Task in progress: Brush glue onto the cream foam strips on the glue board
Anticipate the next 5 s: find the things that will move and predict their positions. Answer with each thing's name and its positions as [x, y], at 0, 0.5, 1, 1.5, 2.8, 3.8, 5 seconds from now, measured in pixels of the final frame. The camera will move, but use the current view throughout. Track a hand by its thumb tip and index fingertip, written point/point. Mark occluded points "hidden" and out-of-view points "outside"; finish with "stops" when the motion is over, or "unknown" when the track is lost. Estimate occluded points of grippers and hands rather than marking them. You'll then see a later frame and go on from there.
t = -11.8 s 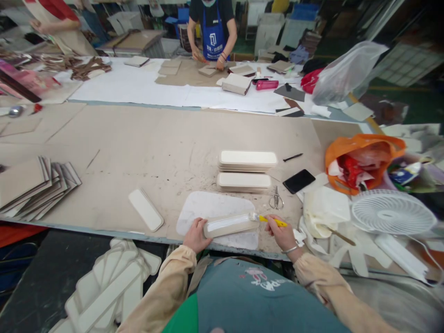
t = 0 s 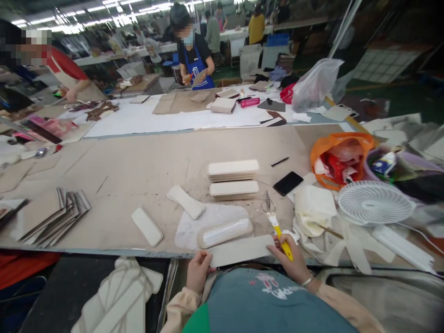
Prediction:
yellow-handled glue brush: [279, 232] [259, 218] [253, 217] [259, 218] [253, 211] [252, 209] [257, 214]
flat cream cover strip: [241, 251] [226, 232] [222, 229] stops
left hand: [211, 254]/[211, 255] [205, 238]/[203, 244] [202, 234]/[201, 239] [202, 233]/[201, 237] [201, 232]/[200, 230] [201, 234]/[199, 230] [207, 233]/[204, 221]
right hand: [270, 247]/[279, 245] [251, 222]/[256, 223] [246, 220]/[249, 221] [254, 220]/[255, 222] [244, 220]/[246, 218] [244, 221]/[245, 217] [246, 222]/[253, 220]

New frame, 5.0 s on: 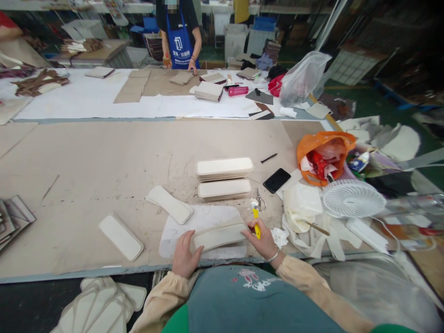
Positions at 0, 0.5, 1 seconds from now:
yellow-handled glue brush: [256, 222] [299, 209] [333, 204]
flat cream cover strip: [220, 237] [262, 236] [280, 253]
left hand: [200, 245]/[195, 231] [254, 234]/[249, 236] [258, 241]/[269, 255]
right hand: [245, 231]/[252, 228] [280, 223]/[291, 219] [308, 210]/[320, 207]

